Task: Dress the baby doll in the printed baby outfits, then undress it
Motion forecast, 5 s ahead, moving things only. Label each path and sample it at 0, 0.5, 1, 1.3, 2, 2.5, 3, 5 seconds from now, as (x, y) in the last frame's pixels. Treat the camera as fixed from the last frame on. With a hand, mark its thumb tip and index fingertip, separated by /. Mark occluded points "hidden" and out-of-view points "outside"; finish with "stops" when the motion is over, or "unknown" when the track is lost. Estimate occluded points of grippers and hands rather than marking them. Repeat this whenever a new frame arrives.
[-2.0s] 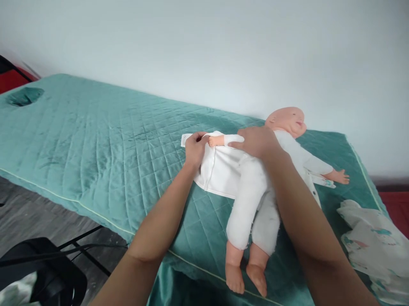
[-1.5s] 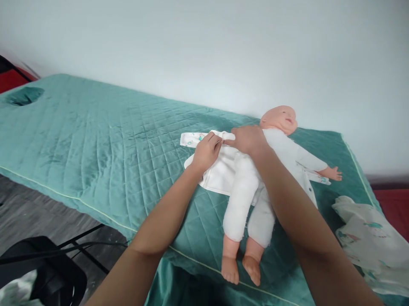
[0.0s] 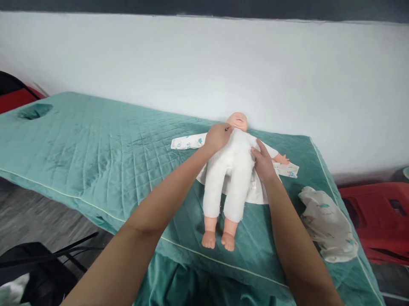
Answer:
baby doll with white cloth body: (233, 162) (234, 161) (234, 161) (234, 161) (231, 167) (232, 170) stops
white printed baby shirt: (217, 157) (219, 149) (220, 153) (220, 151) (218, 144) (218, 144) (255, 176) (256, 160)
left hand: (233, 128)/(232, 136) (232, 174)/(239, 164) (216, 177)/(219, 177) (219, 165)/(224, 161) (267, 146)/(274, 139) (262, 154)/(271, 151) (263, 150)/(269, 147) (255, 150)/(257, 146)
right hand: (252, 147)/(256, 139) (247, 151)/(252, 142) (247, 151)/(252, 142) (247, 151)/(252, 143) (245, 152)/(242, 145) (246, 158)/(242, 155) (267, 161)/(274, 164) (263, 141)/(267, 136)

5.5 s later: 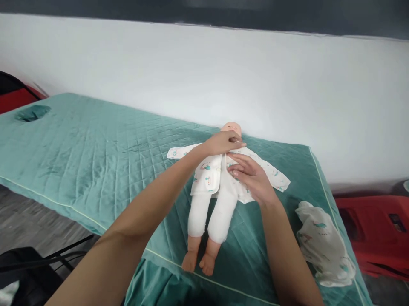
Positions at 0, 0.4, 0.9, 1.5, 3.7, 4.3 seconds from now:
white printed baby shirt: (227, 173) (226, 169) (223, 168) (223, 169) (232, 162) (226, 164)
left hand: (243, 146)/(242, 146) (227, 138)/(234, 136) (195, 175)/(199, 168) (195, 196)/(199, 192) (204, 154)/(204, 152) (217, 189)/(223, 178)
right hand: (234, 171)/(234, 156) (239, 166)/(237, 167) (235, 168)/(233, 161) (237, 205)/(246, 185) (291, 168)/(303, 166) (227, 190)/(229, 185)

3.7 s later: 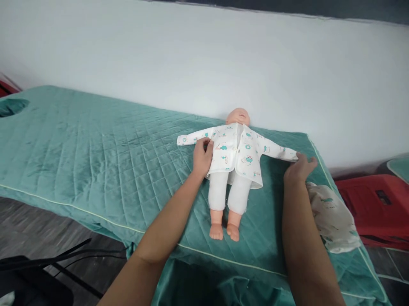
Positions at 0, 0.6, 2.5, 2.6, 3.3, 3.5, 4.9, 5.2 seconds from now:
white printed baby pants: (334, 218) (334, 218) (233, 183) (227, 183) (198, 191) (191, 203) (241, 180) (242, 171)
left hand: (212, 142)/(211, 140) (229, 174)/(234, 163) (209, 197)/(215, 171) (200, 192)/(211, 173) unknown
right hand: (295, 151)/(305, 149) (238, 174)/(240, 169) (253, 180)/(242, 175) (247, 188)/(244, 169) unknown

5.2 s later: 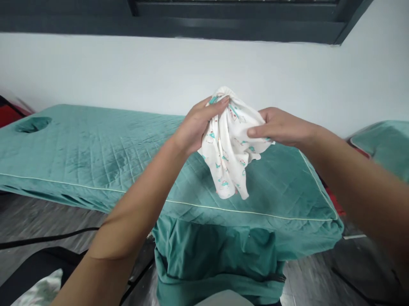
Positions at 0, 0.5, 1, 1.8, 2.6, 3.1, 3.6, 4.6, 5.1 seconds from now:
white printed baby pants: (230, 140) (232, 158) (232, 161) (231, 176) (226, 196) (230, 183) (228, 165) (221, 160) (218, 162)
left hand: (232, 97)/(237, 102) (237, 135)/(239, 135) (235, 156)/(237, 150) (234, 164)/(234, 161) (232, 186)/(234, 182) (240, 171)/(242, 166) (236, 146)/(235, 145) (219, 151)/(216, 151) (213, 138)/(209, 144)
right hand: (243, 120)/(245, 124) (243, 137)/(236, 141) (245, 131)/(238, 132) (242, 158)/(235, 159) (239, 184)/(237, 182) (249, 167)/(248, 168) (248, 145)/(246, 146) (224, 138)/(227, 140) (219, 157)/(214, 155)

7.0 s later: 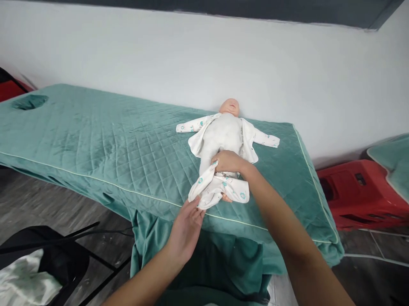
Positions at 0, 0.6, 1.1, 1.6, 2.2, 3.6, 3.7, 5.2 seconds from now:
baby doll with white cloth body: (223, 144) (222, 145) (222, 144) (222, 141) (221, 136) stops
white printed baby pants: (217, 188) (215, 185) (210, 183) (211, 166) (215, 161) (213, 153) (214, 153) (216, 161)
left hand: (200, 198)/(200, 191) (196, 190)/(198, 189) (195, 168)/(194, 171) (202, 143)/(205, 143) (200, 148)/(203, 146) (212, 124)/(210, 133) (210, 123)/(208, 131) (205, 125)/(204, 126)
right hand: (211, 171)/(213, 170) (207, 175)/(210, 170) (208, 172)/(212, 168) (212, 156)/(211, 154) (219, 144)/(222, 145) (227, 142)/(229, 146) (231, 140)/(235, 146) (234, 137)/(237, 137)

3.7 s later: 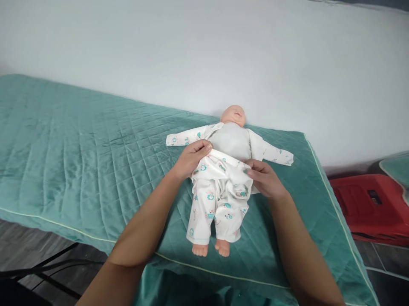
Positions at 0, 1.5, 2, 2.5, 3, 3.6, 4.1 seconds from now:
left hand: (214, 146)/(210, 154) (205, 140)/(203, 140) (187, 140)/(183, 146) (222, 164)/(219, 157) (208, 143)/(201, 149) (203, 166)/(204, 159) (200, 161)/(202, 156)
right hand: (245, 173)/(247, 178) (244, 160)/(247, 159) (244, 161)/(247, 158) (244, 159)/(241, 157) (239, 161)/(240, 159) (248, 177)/(249, 172) (247, 171)/(247, 169)

